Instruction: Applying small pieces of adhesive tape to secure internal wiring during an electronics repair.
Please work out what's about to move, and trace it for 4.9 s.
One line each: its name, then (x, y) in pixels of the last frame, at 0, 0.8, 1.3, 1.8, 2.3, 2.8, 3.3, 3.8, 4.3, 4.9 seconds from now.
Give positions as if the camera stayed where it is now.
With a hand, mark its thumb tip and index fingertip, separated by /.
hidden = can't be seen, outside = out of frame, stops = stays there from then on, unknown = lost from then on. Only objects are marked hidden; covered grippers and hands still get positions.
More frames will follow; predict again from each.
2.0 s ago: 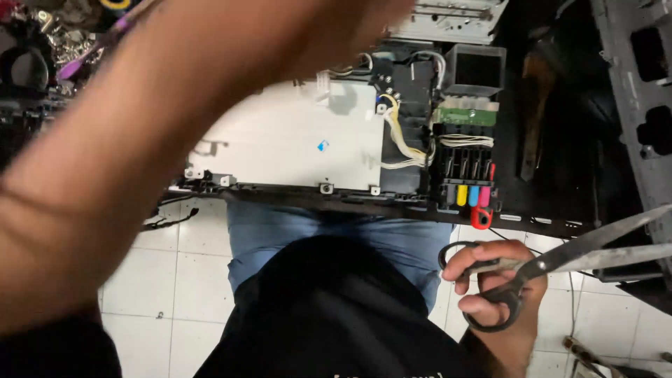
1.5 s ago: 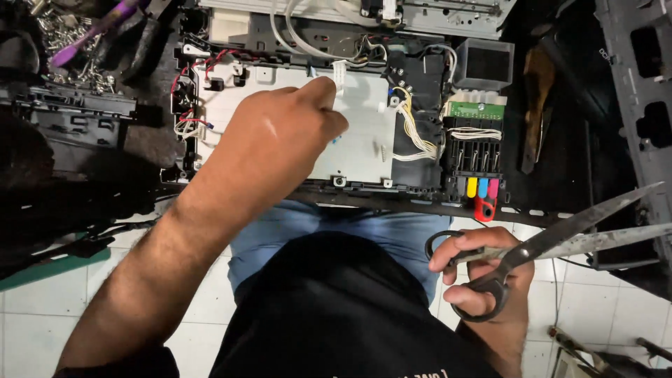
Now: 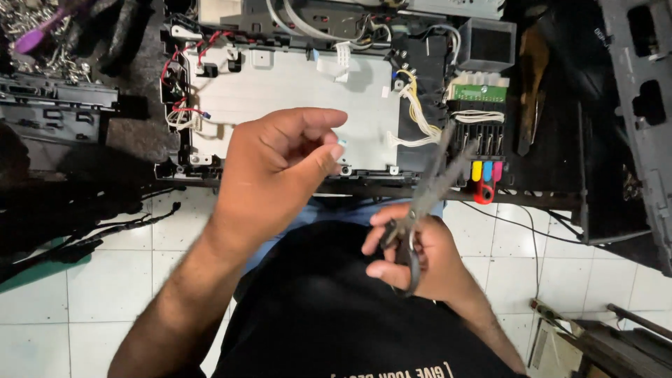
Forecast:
black-handled metal scissors: (411, 218) (370, 188) (359, 171) (359, 173) (357, 171) (357, 166) (361, 162) (359, 161) (346, 165) (357, 180)
small blue-and-white tape piece: (342, 142) (355, 138) (351, 118) (349, 126) (347, 124) (350, 123) (349, 120) (342, 120) (312, 128) (298, 143)
left hand: (341, 147)/(346, 124) (349, 139)/(349, 148) (343, 118)/(342, 132) (341, 126)/(340, 142) (337, 125)/(337, 142) (340, 122)/(339, 140) (339, 120)/(336, 138) (333, 121)/(333, 137) (302, 133)/(305, 139) (289, 149)/(289, 146)
right hand: (370, 271)/(375, 225) (345, 260)/(345, 201) (335, 242)/(335, 186) (333, 241)/(340, 194) (331, 238)/(341, 194) (334, 222)/(344, 196) (337, 214)/(346, 193) (334, 211)/(348, 192) (330, 229)/(338, 196) (364, 268)/(349, 189)

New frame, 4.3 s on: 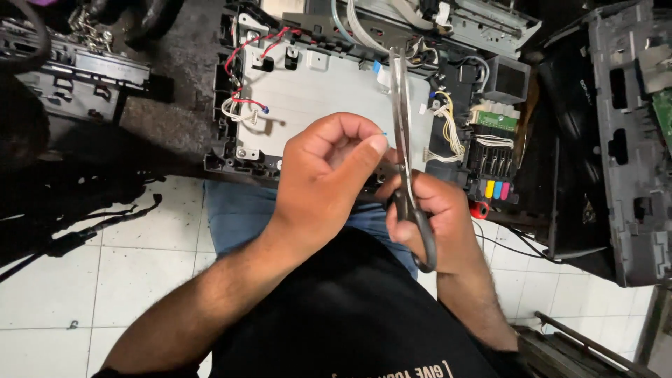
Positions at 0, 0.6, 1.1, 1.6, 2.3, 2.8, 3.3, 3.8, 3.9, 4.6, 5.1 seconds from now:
black-handled metal scissors: (406, 173) (431, 189) (430, 182) (464, 186) (470, 202) (451, 202) (522, 222) (499, 214) (494, 211) (486, 214) (494, 213)
small blue-and-white tape piece: (384, 135) (372, 148) hidden hidden (364, 114) (364, 114) (364, 114) (364, 114) (364, 113) (359, 104) (400, 127)
left hand: (381, 139)/(381, 145) (368, 153)/(367, 150) (360, 150)/(383, 128) (368, 117)/(383, 103) (438, 217)/(429, 214) (413, 191)/(402, 204) (315, 166)/(314, 120) (359, 118)/(355, 105) (359, 124)/(360, 100) (353, 112)/(355, 98) (384, 124)/(383, 125)
right hand: (397, 232)/(385, 201) (454, 270)/(405, 196) (395, 211)/(482, 163) (431, 198)/(540, 162) (461, 193)/(547, 181) (457, 194)/(522, 177) (479, 243)/(533, 183) (470, 258)/(504, 211) (466, 254)/(500, 209) (459, 255)/(491, 212) (471, 269)/(484, 216)

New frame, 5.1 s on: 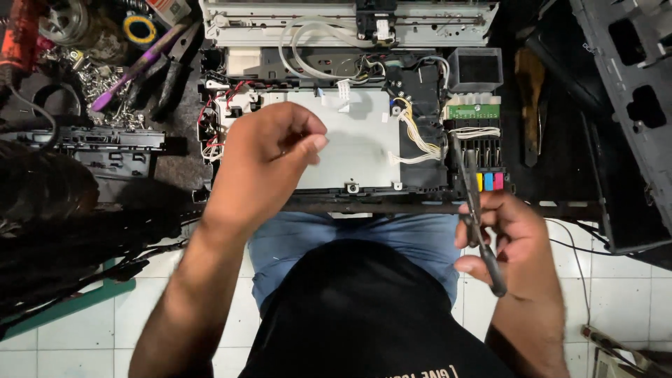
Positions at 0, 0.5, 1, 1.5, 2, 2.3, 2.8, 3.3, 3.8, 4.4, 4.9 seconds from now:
black-handled metal scissors: (471, 205) (387, 217) (372, 222) (354, 209) (354, 208) (354, 206) (353, 203) (355, 202) (355, 203) (358, 200) (367, 202)
small blue-and-white tape piece: (324, 139) (328, 182) (325, 185) (316, 177) (317, 174) (319, 173) (320, 170) (322, 168) (322, 170) (322, 168) (338, 171)
left hand: (320, 138)/(320, 140) (332, 179)/(332, 167) (335, 187)/(326, 166) (323, 177)/(303, 154) (326, 174)/(308, 154) (326, 173)/(311, 154) (327, 172)/(313, 154) (329, 170)/(317, 154) (330, 170)/(317, 154) (330, 167)/(317, 150) (345, 172)/(344, 170)
right hand: (451, 267)/(465, 210) (370, 277)/(369, 222) (353, 282)/(355, 222) (339, 278)/(339, 216) (335, 272)/(343, 226) (336, 268)/(341, 226) (335, 265)/(342, 225) (338, 262)/(349, 225) (337, 259)/(351, 226) (338, 257)/(353, 223) (343, 261)/(361, 235)

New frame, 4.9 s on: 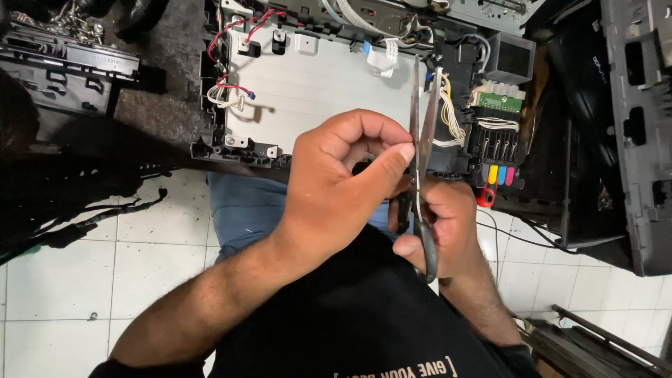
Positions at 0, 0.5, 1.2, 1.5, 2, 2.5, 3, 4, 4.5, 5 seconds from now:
black-handled metal scissors: (418, 184) (407, 192) (464, 183) (458, 187) (407, 194) (403, 199) (399, 194) stops
small blue-and-white tape piece: (412, 145) (398, 136) (369, 89) (382, 97) (392, 141) (387, 150) (379, 146) stops
left hand: (408, 147)/(407, 145) (393, 135)/(377, 95) (365, 91)/(369, 84) (381, 104)/(379, 105) (382, 145)/(382, 157) (380, 154)/(374, 166) (373, 151)/(367, 162) stops
right hand: (399, 248)/(394, 219) (394, 258)/(381, 210) (451, 244)/(413, 197) (435, 245)/(414, 202) (406, 269)/(379, 221) (409, 273)/(381, 232) (393, 262)/(388, 232) (392, 258)/(390, 232) (389, 256)/(391, 231) (399, 267)/(388, 233)

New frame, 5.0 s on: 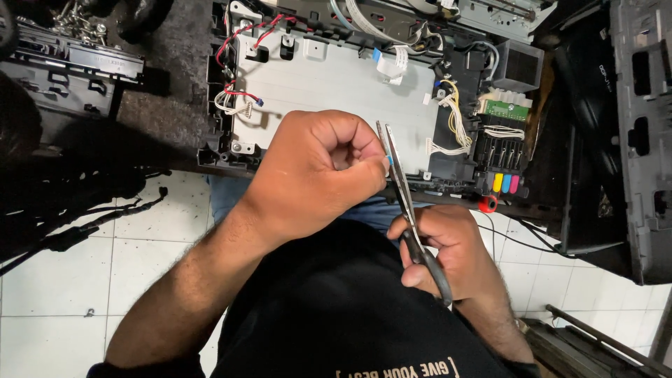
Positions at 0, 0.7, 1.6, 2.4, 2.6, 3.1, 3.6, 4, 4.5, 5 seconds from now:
black-handled metal scissors: (406, 207) (401, 200) (350, 149) (354, 140) stops
small blue-and-white tape piece: (388, 160) (384, 155) (326, 170) (382, 100) (379, 95) (387, 105) (396, 117) stops
small white tape piece: (427, 101) (427, 101) (427, 101) (427, 101) (427, 101) (427, 101) (427, 101) (427, 101) (427, 101) (419, 120)
left hand: (379, 163)/(379, 176) (376, 161)/(374, 174) (332, 189)/(331, 167) (380, 107)/(387, 88) (372, 105)/(380, 77) (362, 114)/(371, 80) (400, 153)/(376, 111) (378, 180)/(369, 136) (349, 171)/(360, 133) (353, 163)/(365, 126)
right hand: (406, 280)/(394, 243) (392, 265)/(395, 238) (357, 186)/(380, 163) (443, 112)/(444, 98) (436, 109)/(431, 95) (423, 115)/(421, 110) (433, 125)/(430, 104) (423, 126)/(419, 104) (425, 149)/(444, 143) (433, 144)/(420, 125)

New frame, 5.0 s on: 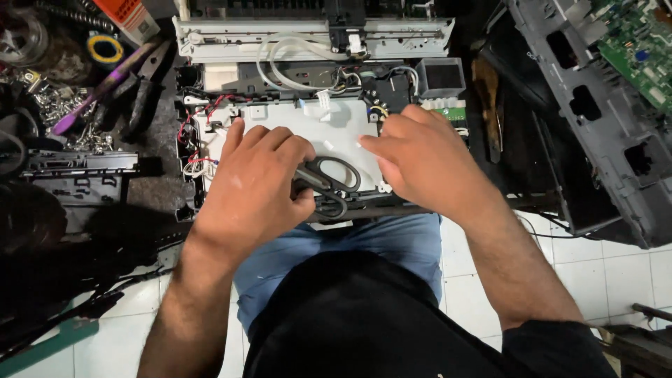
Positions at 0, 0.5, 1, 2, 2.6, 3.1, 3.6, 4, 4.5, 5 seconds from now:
small white tape piece: (359, 141) (361, 142) (362, 146) (377, 137) (376, 139) (378, 138) (380, 181) (381, 227) (399, 221) (382, 224)
left hand: (307, 190)/(307, 157) (333, 202)/(328, 142) (341, 190)/(326, 143) (320, 203)/(311, 157) (321, 205)/(314, 158) (322, 203)/(318, 152) (355, 207)/(336, 180) (383, 240)/(375, 223) (394, 225)/(395, 223) (367, 217)/(371, 231)
right hand: (380, 158)/(361, 145) (373, 159)/(362, 143) (371, 151)/(371, 139) (380, 142)/(381, 139) (379, 142)/(379, 136) (384, 139)/(386, 141) (440, 178)/(434, 186) (393, 220)/(389, 228) (414, 214)/(398, 220) (389, 217)/(387, 219)

